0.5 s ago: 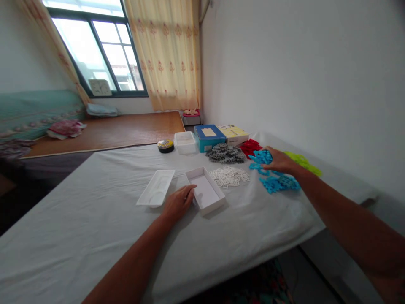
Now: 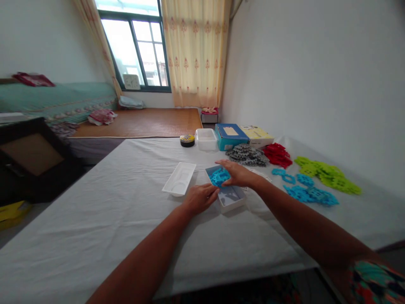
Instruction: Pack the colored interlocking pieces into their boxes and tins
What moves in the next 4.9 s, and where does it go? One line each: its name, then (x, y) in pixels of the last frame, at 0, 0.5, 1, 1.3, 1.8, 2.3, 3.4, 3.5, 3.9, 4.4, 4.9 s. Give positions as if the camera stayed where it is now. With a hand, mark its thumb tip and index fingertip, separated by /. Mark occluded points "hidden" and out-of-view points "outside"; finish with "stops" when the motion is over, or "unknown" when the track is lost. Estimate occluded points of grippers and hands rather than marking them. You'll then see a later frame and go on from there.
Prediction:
bunch of blue interlocking pieces: (220, 177) (223, 187) (223, 185) (223, 185) (223, 185) (223, 185) hidden hidden hidden hidden hidden
bunch of blue interlocking pieces: (313, 196) (313, 196) (313, 196) (301, 187) (299, 186) (295, 182) (226, 185) stops
right hand: (224, 185)/(214, 165) (230, 187)/(222, 185) unknown

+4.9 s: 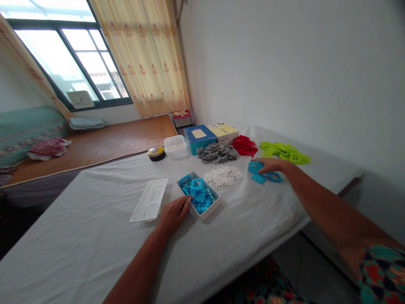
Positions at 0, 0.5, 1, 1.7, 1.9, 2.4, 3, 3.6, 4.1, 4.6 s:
bunch of blue interlocking pieces: (256, 167) (255, 171) (240, 161) (193, 186) (193, 186) (193, 186) (193, 186) hidden hidden hidden
small bunch of blue interlocking pieces: hidden hidden (242, 174) (242, 174) (242, 178) (241, 186) (267, 176) (195, 184) (194, 191) (196, 191)
left hand: (190, 201)/(193, 199) (190, 202)/(194, 200) (191, 202)/(195, 200) (181, 195)/(185, 191) (186, 195)/(187, 185) (187, 198)/(193, 191) (186, 197)/(191, 191) (181, 196)/(187, 190) (185, 198)/(189, 196) (169, 197)/(169, 193)
right hand: (260, 174)/(252, 162) (258, 179)/(249, 169) (242, 170)/(234, 160) (207, 192)/(203, 190) (203, 197)/(198, 194) (239, 194)/(238, 180) (267, 183)/(264, 171) (195, 187)/(194, 172) (188, 186)/(184, 182) (190, 183)/(185, 182)

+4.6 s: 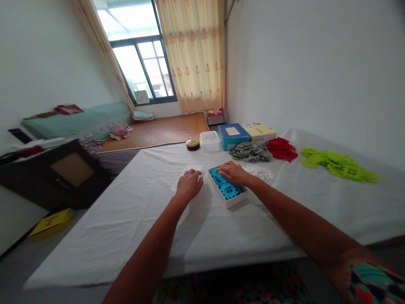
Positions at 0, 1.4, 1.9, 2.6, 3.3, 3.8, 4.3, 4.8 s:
white cardboard box: (228, 186) (228, 186) (228, 186) (227, 187) (320, 167) (397, 174) (388, 178) (379, 175)
white plastic tray lid: (186, 177) (223, 179) (223, 178) (227, 177) (331, 156) outside (398, 169) (383, 166)
left hand: (201, 179)/(201, 176) (214, 183)/(210, 176) (223, 188)/(215, 177) (225, 190)/(218, 179) (221, 180)/(215, 172) (221, 182)/(216, 176) (223, 179)/(220, 175) (217, 176)/(221, 173)
right hand: (219, 171)/(215, 170) (227, 185)/(228, 172) (225, 188)/(227, 176) (228, 200)/(238, 170) (341, 183)/(366, 148) outside outside (302, 171)/(298, 160)

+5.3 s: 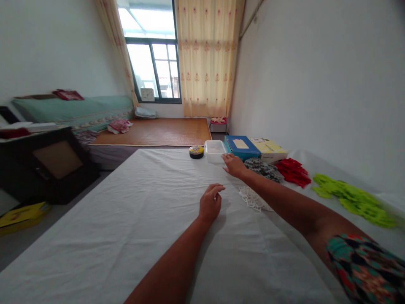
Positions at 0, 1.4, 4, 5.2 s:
clear plastic lid: (215, 147) (241, 161) (187, 198) (187, 198)
bunch of lime green interlocking pieces: (335, 190) (335, 190) hidden (248, 198)
left hand: (216, 196)/(226, 190) (212, 184)/(207, 176) (168, 176)/(169, 170) (216, 192)/(223, 181)
right hand: (225, 167)/(221, 157) (268, 166)/(264, 158) unknown

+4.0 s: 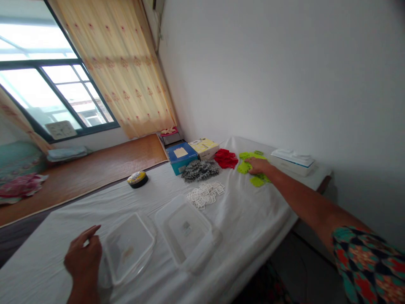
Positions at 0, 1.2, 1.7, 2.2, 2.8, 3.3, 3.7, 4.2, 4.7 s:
bunch of lime green interlocking pieces: hidden (185, 210) (184, 230) (184, 230) (184, 230) (184, 230) hidden hidden hidden
bunch of lime green interlocking pieces: (261, 179) (261, 179) (261, 179) (261, 177) (261, 176) (207, 186) (184, 229) stops
left hand: (93, 236)/(96, 225) (151, 223)/(154, 208) (159, 224)/(168, 212) (160, 224)/(169, 214) (159, 224)/(168, 216) (158, 224)/(165, 210) stops

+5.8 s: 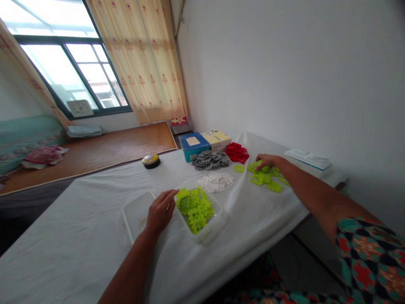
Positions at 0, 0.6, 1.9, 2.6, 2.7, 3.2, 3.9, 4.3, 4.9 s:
bunch of lime green interlocking pieces: (263, 170) (263, 169) (249, 177) (263, 176) (258, 175) (259, 175) (260, 169) (260, 166) (259, 157)
right hand: (255, 171)/(255, 162) (256, 168)/(258, 163) (232, 169)/(230, 167) (256, 180)/(253, 164) (256, 183)/(253, 166) (255, 179)/(256, 171) (256, 172)/(257, 166) (258, 167)/(258, 164) (258, 158)/(260, 155)

